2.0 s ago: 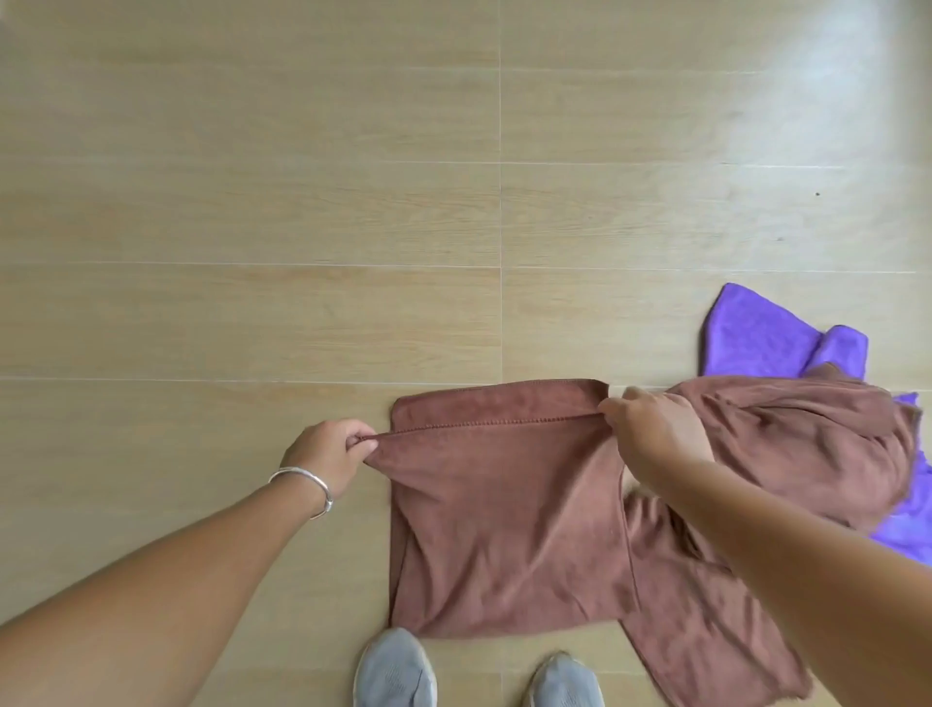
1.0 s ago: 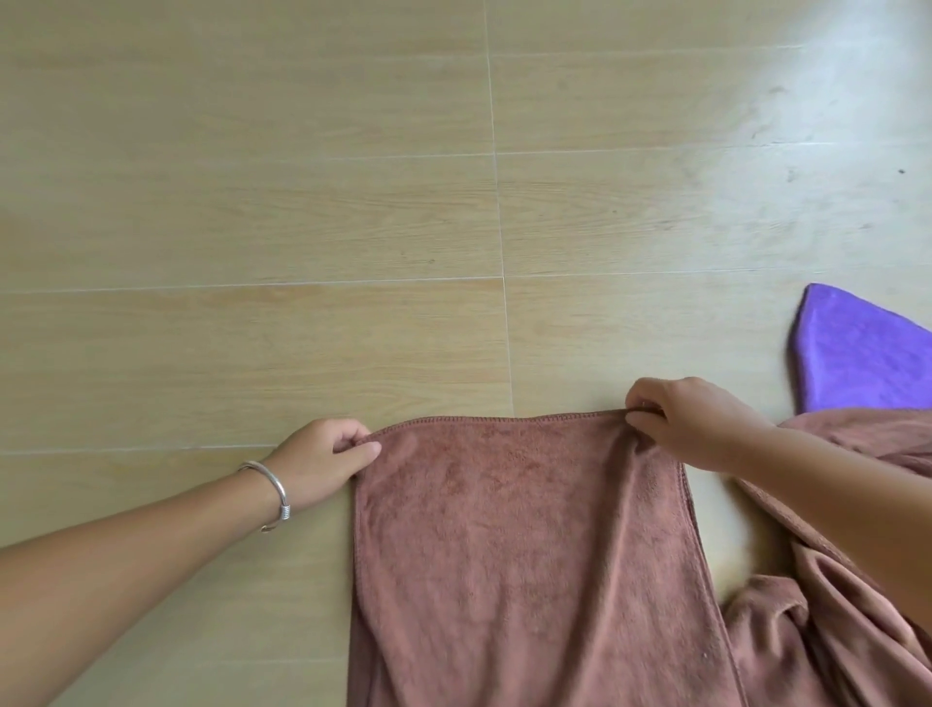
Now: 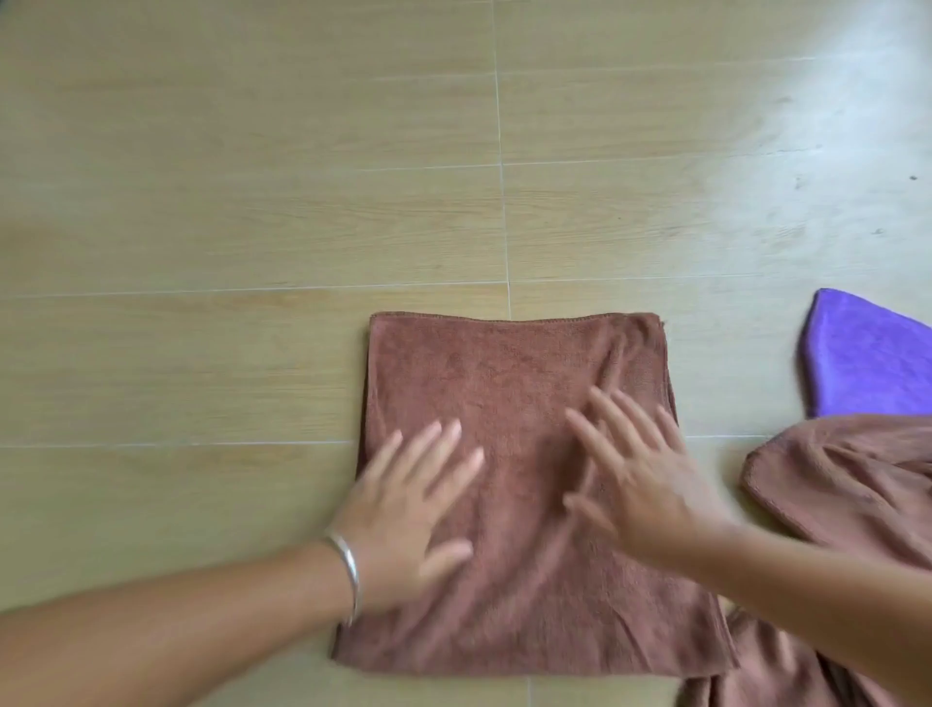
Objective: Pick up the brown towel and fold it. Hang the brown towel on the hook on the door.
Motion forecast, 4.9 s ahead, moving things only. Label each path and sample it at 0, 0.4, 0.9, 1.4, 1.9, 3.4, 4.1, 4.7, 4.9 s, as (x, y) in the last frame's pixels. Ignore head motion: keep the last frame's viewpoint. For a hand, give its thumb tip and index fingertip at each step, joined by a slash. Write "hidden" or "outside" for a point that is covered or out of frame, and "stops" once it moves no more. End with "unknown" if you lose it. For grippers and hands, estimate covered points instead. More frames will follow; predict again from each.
brown towel: (524, 493) (506, 399) (517, 310) (506, 325) (506, 326) (497, 290) hidden hidden hidden
left hand: (471, 544)/(475, 447) (441, 506)/(435, 427) (406, 402)/(373, 347) (393, 454)/(395, 414) (370, 420)/(351, 401) (332, 378)/(352, 358) unknown
right hand: (565, 497)/(572, 411) (572, 479)/(574, 409) (574, 388)/(574, 345) (593, 445)/(587, 390) (600, 444)/(593, 395) (634, 379)/(605, 357) unknown

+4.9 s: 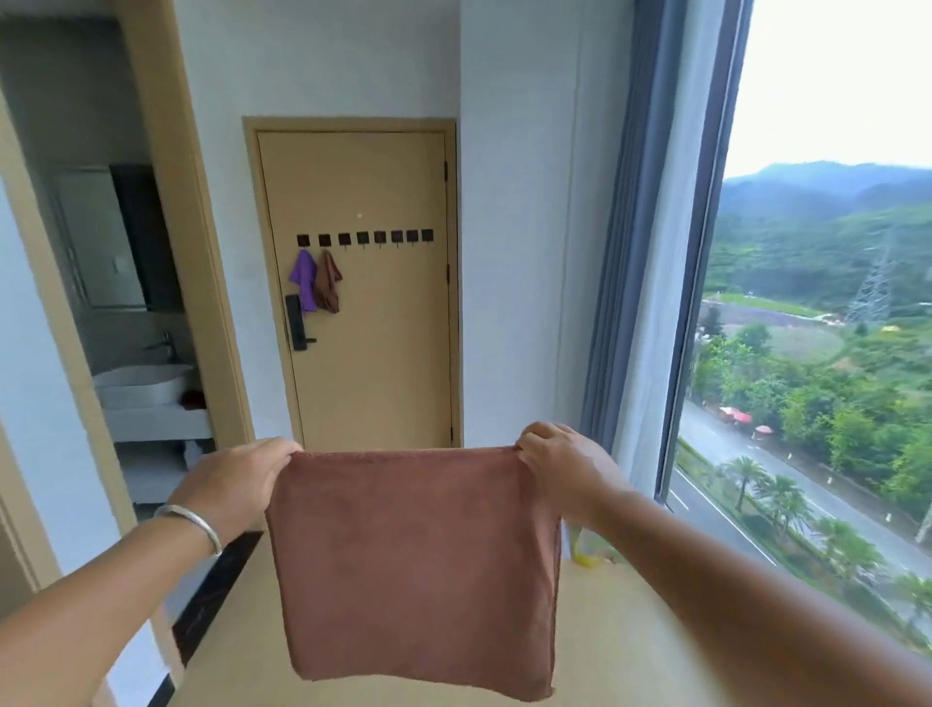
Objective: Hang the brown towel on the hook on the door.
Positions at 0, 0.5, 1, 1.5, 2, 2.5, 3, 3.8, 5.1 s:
brown towel: (415, 566) (353, 476) (302, 442) (315, 354) (316, 319) (302, 290) (319, 288) (334, 279) (345, 256)
left hand: (286, 456)/(297, 469) (190, 352)/(207, 371) (147, 327)/(168, 340) (209, 288)/(222, 300) (234, 276)/(241, 284) (243, 254)/(250, 261) (263, 262)/(271, 262) (296, 253)/(300, 253) (323, 240)/(329, 234)
right hand: (539, 462)/(515, 465) (485, 328)/(465, 342) (398, 303)/(395, 314) (389, 278)/(380, 287) (375, 268)/(369, 273) (354, 252)/(349, 257) (355, 253)/(352, 255) (365, 251)/(364, 253) (361, 235)/(358, 235)

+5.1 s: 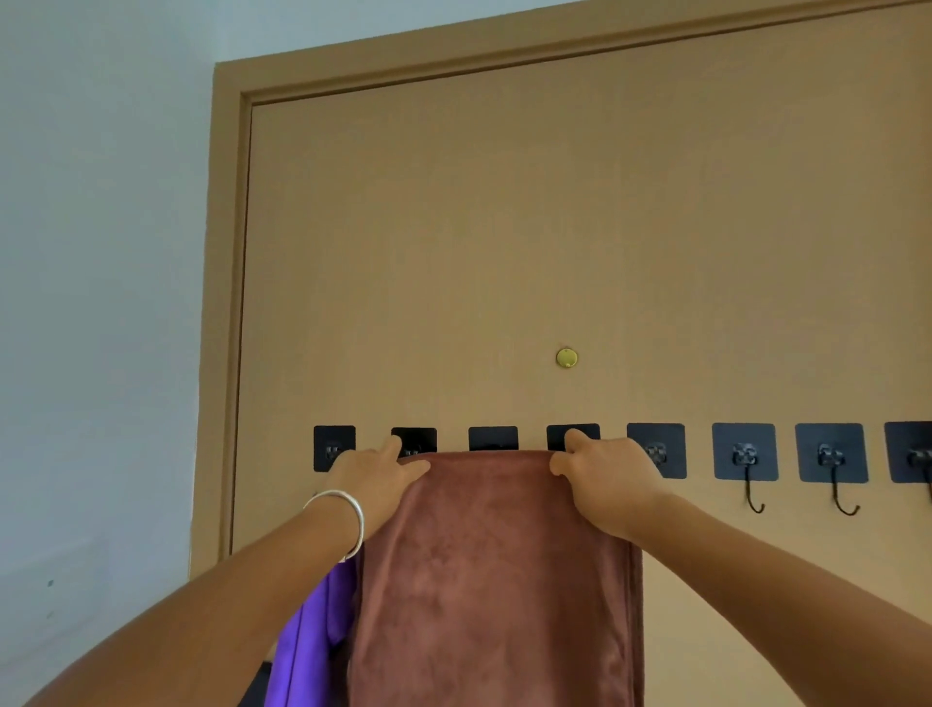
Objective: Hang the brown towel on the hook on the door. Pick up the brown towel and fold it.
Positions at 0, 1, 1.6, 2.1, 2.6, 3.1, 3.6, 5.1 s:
brown towel: (495, 583) (505, 601) (477, 609) (498, 602) (487, 621) (487, 621) hidden hidden
left hand: (401, 480)/(429, 451) (468, 567)/(473, 558) (496, 519)/(497, 494) (475, 660)/(441, 606) (550, 475)/(560, 422) (794, 594)/(780, 486) unknown
right hand: (575, 465)/(556, 463) (516, 506)/(531, 511) (512, 531)/(510, 542) (520, 554)/(514, 554) (565, 503)/(565, 510) (866, 638)/(916, 563) unknown

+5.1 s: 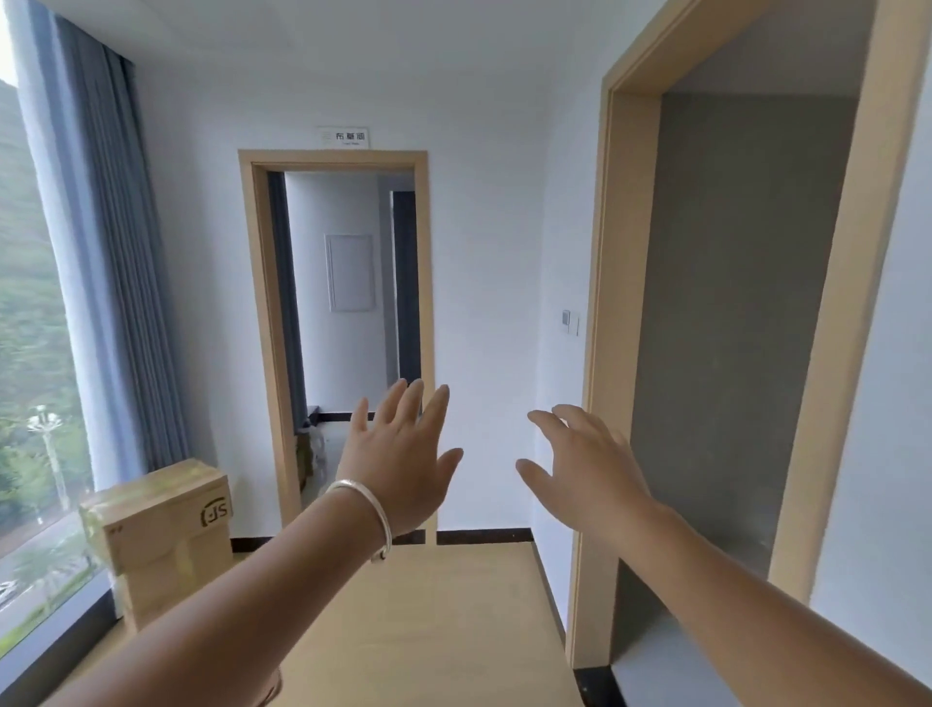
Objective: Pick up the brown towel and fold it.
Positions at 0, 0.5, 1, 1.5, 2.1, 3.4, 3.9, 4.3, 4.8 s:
left hand: (460, 443)/(442, 380) (442, 399)/(433, 356) (468, 349)/(461, 322) (455, 333)/(450, 313) (428, 326)/(424, 311) (268, 366)/(244, 362) (222, 418)/(195, 422) (200, 497)/(176, 512) (220, 627)/(201, 648)
right hand: (520, 453)/(530, 408) (487, 403)/(496, 372) (497, 352)/(502, 332) (476, 339)/(480, 324) (442, 328)/(446, 318) (274, 369)/(260, 362) (228, 420)/(209, 416) (207, 491)/(187, 494) (225, 614)/(205, 622)

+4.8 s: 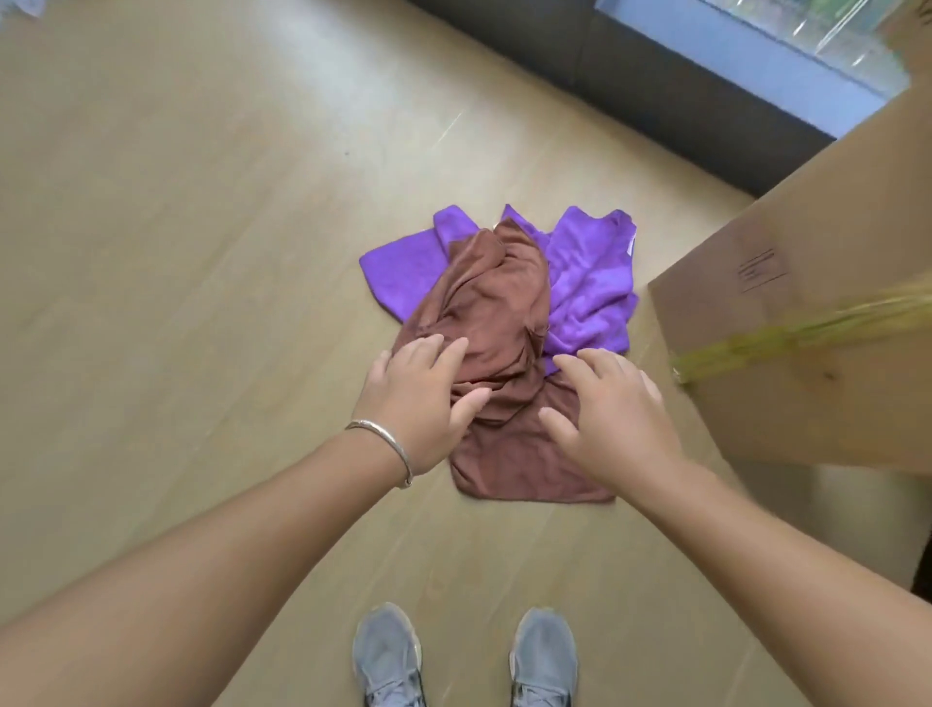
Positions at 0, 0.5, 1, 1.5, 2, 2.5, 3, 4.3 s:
brown towel: (484, 313) (480, 318) (485, 369) (488, 385) (491, 385) (475, 361) (416, 314) outside
left hand: (482, 387)/(463, 334) (450, 334)/(430, 299) (417, 421)/(415, 415) (426, 317)/(415, 286) (419, 332)/(405, 318) (400, 295)/(392, 296) (255, 298)/(253, 296) outside
right hand: (540, 406)/(558, 350) (514, 341)/(508, 304) (546, 410)/(531, 403) (500, 294)/(499, 264) (521, 282)/(520, 279) (552, 253)/(538, 254) (549, 175)/(527, 194) outside

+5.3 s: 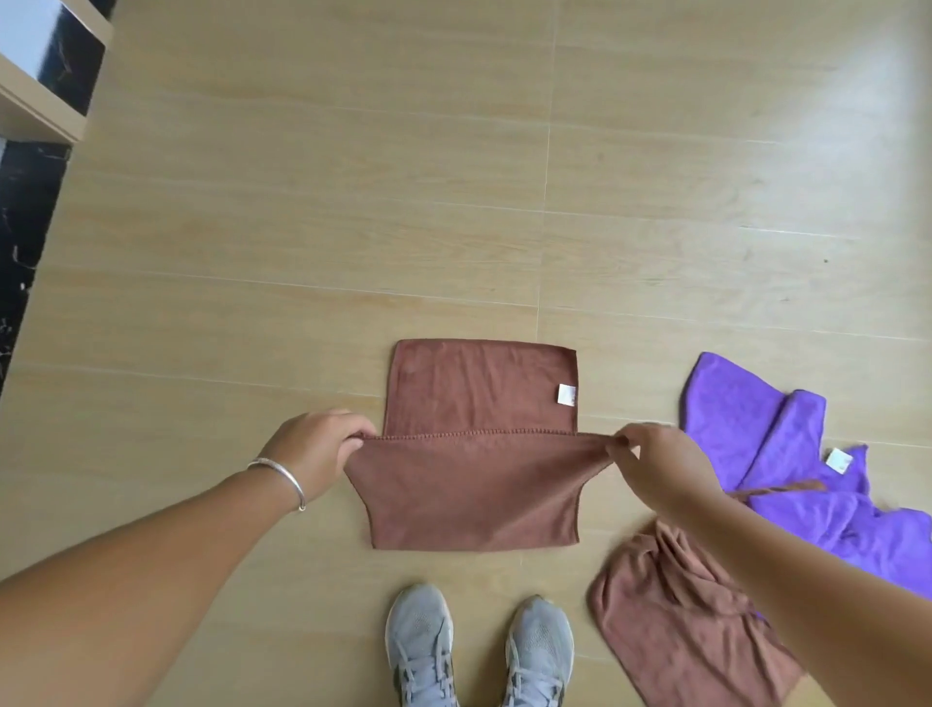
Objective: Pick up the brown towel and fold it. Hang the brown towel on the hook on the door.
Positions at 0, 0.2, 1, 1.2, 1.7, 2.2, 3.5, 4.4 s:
brown towel: (478, 452) (478, 443) (477, 423) (477, 423) (477, 423) (477, 423) hidden hidden
left hand: (353, 440)/(371, 437) (380, 366)/(395, 359) (448, 443)/(444, 394) (440, 464)/(437, 412) (440, 367)/(439, 325) (401, 420)/(417, 407) unknown
right hand: (615, 438)/(616, 449) (595, 374)/(602, 390) (509, 461)/(509, 411) (518, 469)/(517, 418) (502, 380)/(505, 337) (536, 431)/(518, 411) unknown

